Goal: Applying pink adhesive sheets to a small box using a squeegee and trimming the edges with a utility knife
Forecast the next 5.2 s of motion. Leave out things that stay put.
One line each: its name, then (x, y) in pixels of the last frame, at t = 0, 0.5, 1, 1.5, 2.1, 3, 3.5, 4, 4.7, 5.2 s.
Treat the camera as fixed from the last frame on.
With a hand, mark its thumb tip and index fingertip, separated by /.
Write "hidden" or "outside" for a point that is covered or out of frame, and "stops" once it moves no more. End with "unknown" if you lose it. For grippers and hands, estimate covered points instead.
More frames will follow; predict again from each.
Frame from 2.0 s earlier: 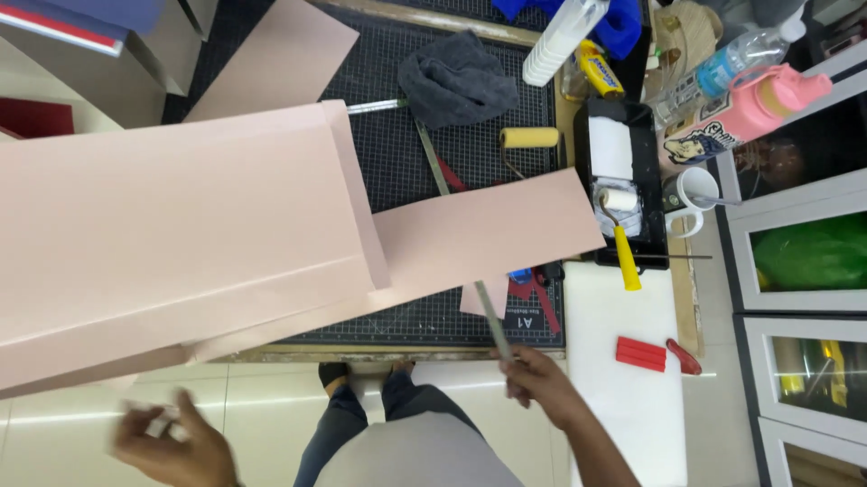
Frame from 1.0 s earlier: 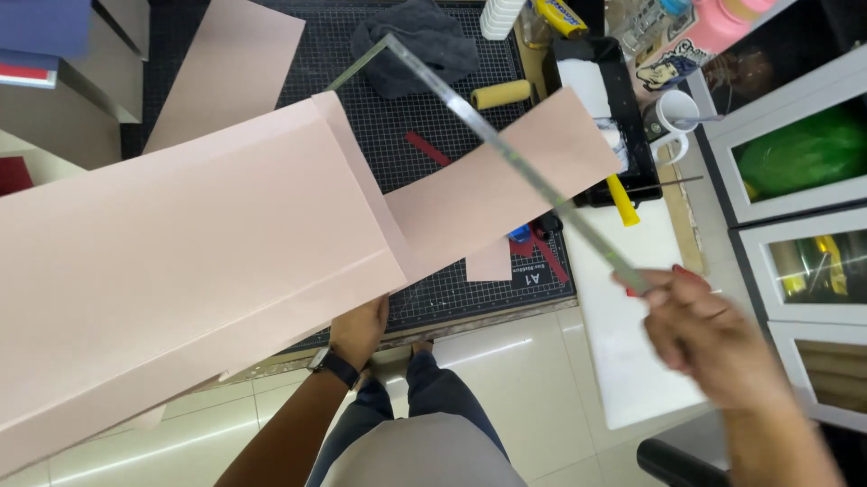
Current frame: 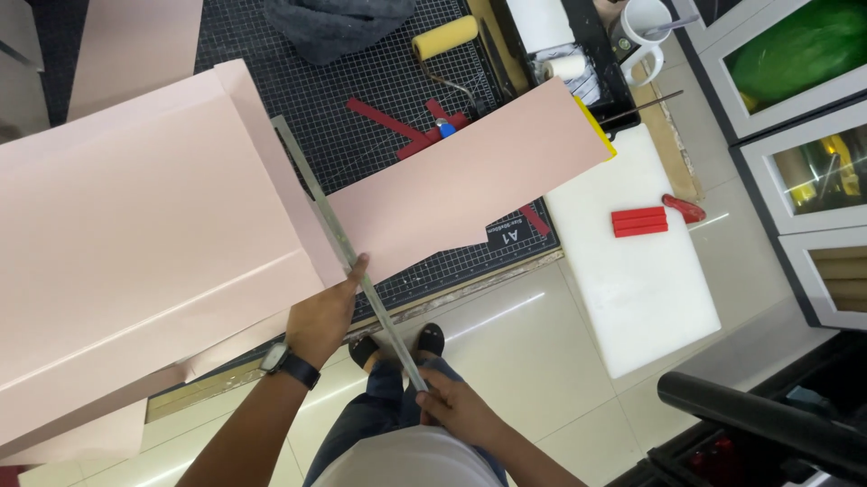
pink-covered cardboard box: (142, 237) (145, 237) (130, 246) (125, 240) (133, 239) (129, 248) (148, 245) (156, 244) (163, 237) (153, 237)
L-shaped metal ruler: (349, 257) (358, 268) (358, 269) (358, 270) (360, 272) (367, 284) (374, 299) (387, 323) (368, 280) (367, 278)
blue utility knife: (446, 129) (446, 129) (446, 129) (443, 185) (438, 267) (350, 226) hidden hidden (385, 300) (429, 256)
left hand: (349, 296)/(363, 257) (361, 297)/(366, 263) (362, 298)/(364, 263) (361, 295)/(363, 263) (363, 294)/(359, 270) (368, 296)/(350, 277) (367, 286)/(336, 247) (357, 289)/(342, 250) (367, 296)/(337, 248) (370, 294)/(336, 245)
right hand: (419, 395)/(408, 373) (516, 199)/(511, 182) (490, 192)/(485, 178) (486, 203)/(489, 184) (446, 284)/(434, 249) (365, 253)/(360, 218) (365, 274)/(359, 222) (371, 285)/(363, 262) (411, 350)/(393, 298) (436, 282)/(440, 252)

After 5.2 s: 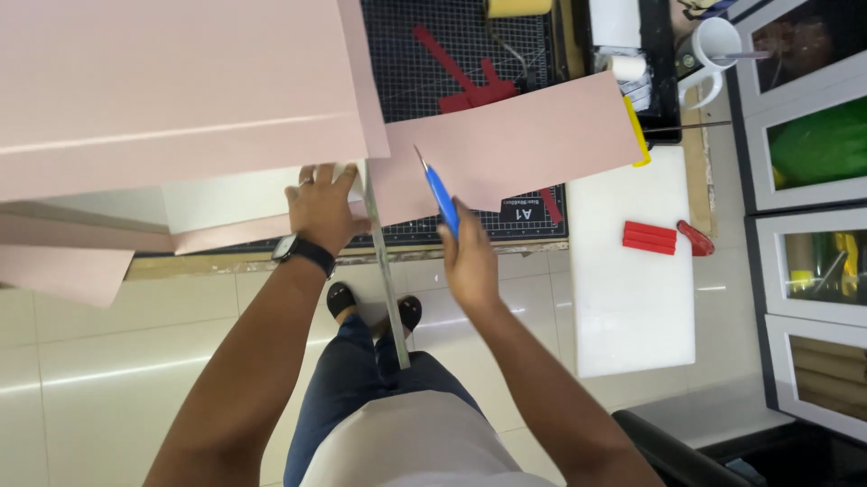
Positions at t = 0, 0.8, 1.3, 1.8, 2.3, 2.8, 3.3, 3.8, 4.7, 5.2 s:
pink-covered cardboard box: (176, 101) (167, 85) (159, 88) (164, 85) (173, 87) (181, 86) (184, 89) (186, 92) (187, 97) (206, 86)
L-shaped metal ruler: (373, 210) (376, 215) (384, 214) (393, 202) (417, 191) stops
blue utility knife: (442, 199) (435, 58) (470, 55) (452, 278) (405, 256) (372, 230) (370, 228) (368, 229) (373, 268) (454, 254)
pink sheet offcut strip: (512, 146) (511, 105) (498, 99) (500, 115) stops
left hand: (371, 226)/(352, 169) (372, 230)/(351, 172) (379, 227)/(356, 181) (354, 202)/(350, 176) (353, 198)/(358, 178) (360, 196)/(359, 171) (365, 201)/(354, 168) (368, 204)/(349, 165) (378, 211)/(341, 160) (379, 210)/(360, 187)
right hand: (440, 228)/(453, 201) (426, 81)/(443, 75) (446, 76)/(468, 71) (421, 305)/(437, 298) (391, 275)/(419, 237) (372, 275)/(375, 235) (370, 275)/(372, 236) (371, 276)/(369, 238) (370, 312)/(367, 255) (437, 268)/(454, 255)

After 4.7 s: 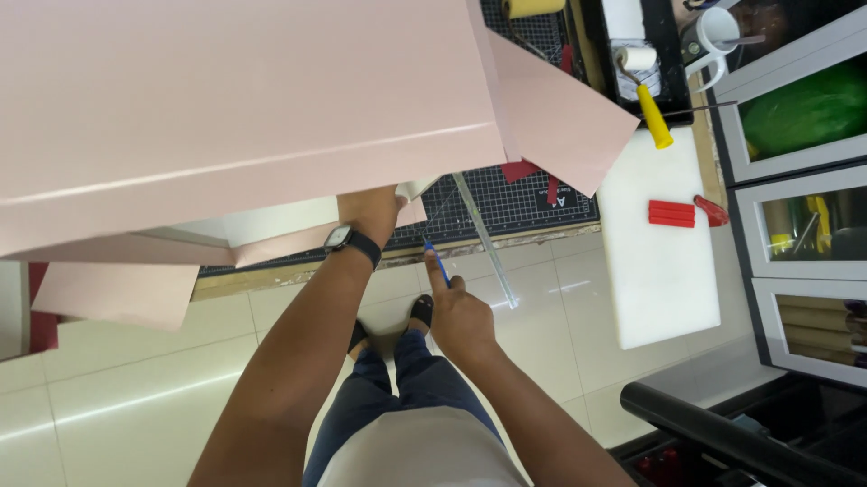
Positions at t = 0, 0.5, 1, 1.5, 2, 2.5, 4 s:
pink-covered cardboard box: (251, 115) (257, 103) (321, 92) (319, 65) (328, 67) (335, 71) (334, 44)
blue utility knife: (439, 265) (513, 243) (397, 219) (377, 265) (360, 253) stops
left hand: (435, 211)/(393, 165) (428, 210)/(404, 190) (316, 249)/(209, 153) (327, 205)/(168, 121) (337, 202)/(180, 126) (340, 203)/(180, 127) (327, 197)/(175, 104)
right hand: (441, 307)/(431, 253) (501, 259)/(511, 245) (377, 211)/(387, 203) (377, 286)/(366, 245) (377, 274)/(353, 245) (374, 274)/(351, 243) (395, 292)/(362, 255)

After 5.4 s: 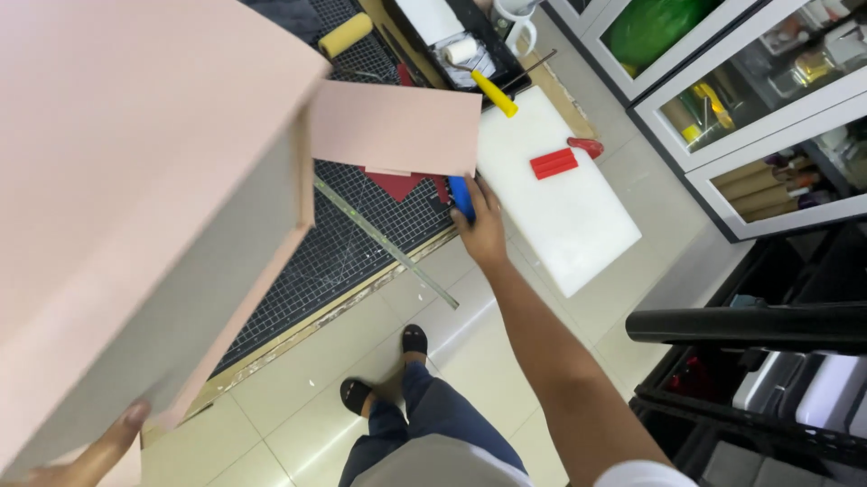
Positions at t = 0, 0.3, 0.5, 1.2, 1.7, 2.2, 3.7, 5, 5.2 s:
pink-covered cardboard box: (142, 223) (303, 257) (592, 311) (613, 259) (584, 260) (584, 254) (604, 238) (611, 239) (611, 241)
thin dark glue brush: (528, 70) (528, 70) (528, 70) (528, 70) (528, 70) (531, 65) (541, 54) (614, 271) (613, 274)
right hand: (456, 211)/(470, 177) (520, 292)/(526, 274) (572, 349)/(574, 336) (686, 367)/(675, 362) (599, 115)/(592, 108) (552, 33)/(543, 53) (543, 52)/(533, 59) (603, 271)/(601, 279) (601, 271)/(602, 280)

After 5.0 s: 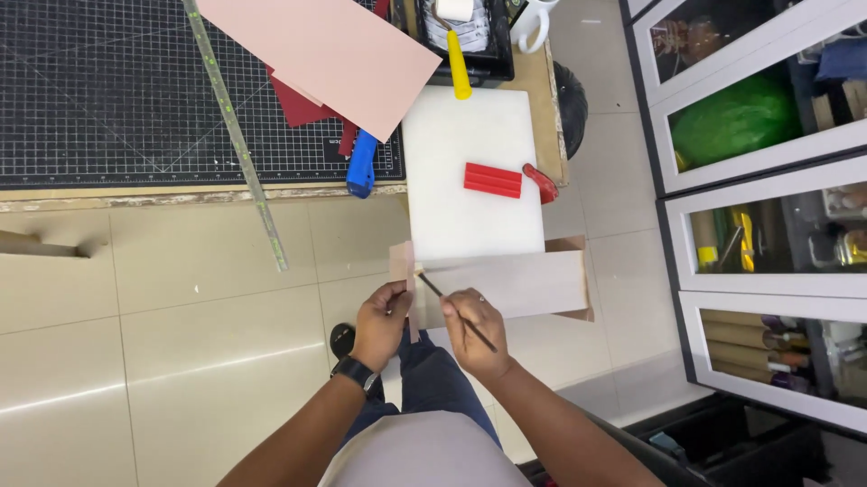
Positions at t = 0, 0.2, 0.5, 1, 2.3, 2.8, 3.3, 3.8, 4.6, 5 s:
pink-covered cardboard box: (499, 284) (497, 286) (498, 285) (494, 289) (495, 288) (484, 281) (501, 288) (493, 285) (468, 294) (466, 295)
thin dark glue brush: (457, 311) (453, 314) (452, 304) (450, 361) (497, 335) (511, 12) (536, 1) (690, 254) (636, 289) (625, 281)
left hand: (405, 292)/(411, 285) (406, 294)/(411, 285) (405, 294)/(411, 285) (404, 294)/(413, 286) (407, 296)/(411, 284) (432, 307)/(412, 273) (506, 324)/(522, 294) (551, 316)/(575, 270) (535, 314)/(570, 274) (535, 315)/(571, 274)
right hand: (442, 304)/(438, 312) (439, 302)/(438, 314) (437, 295)/(439, 310) (442, 344)/(445, 362) (485, 319)/(478, 323) (508, 3)/(509, 19) outside/(527, 11) (697, 242)/(669, 249) (638, 277)/(617, 282) (623, 267)/(605, 274)

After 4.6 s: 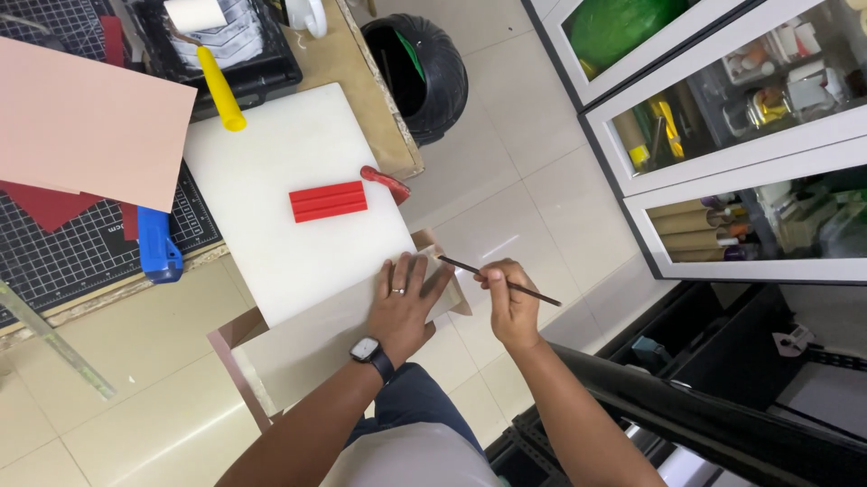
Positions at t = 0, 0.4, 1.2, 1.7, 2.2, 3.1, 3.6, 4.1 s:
thin dark glue brush: (499, 280) (484, 275) (490, 286) (492, 301) (507, 323) (482, 288) (509, 328) (517, 289)
left hand: (429, 322)/(449, 269) (429, 322)/(450, 269) (427, 319)/(430, 278) (429, 318)/(428, 282) stops
right hand: (496, 266)/(482, 274) (478, 260)/(467, 271) (480, 273)/(471, 285) (481, 291)/(474, 300) (494, 313)/(491, 325) (467, 277)/(466, 285) (493, 316)/(490, 327) (510, 272)/(498, 289)

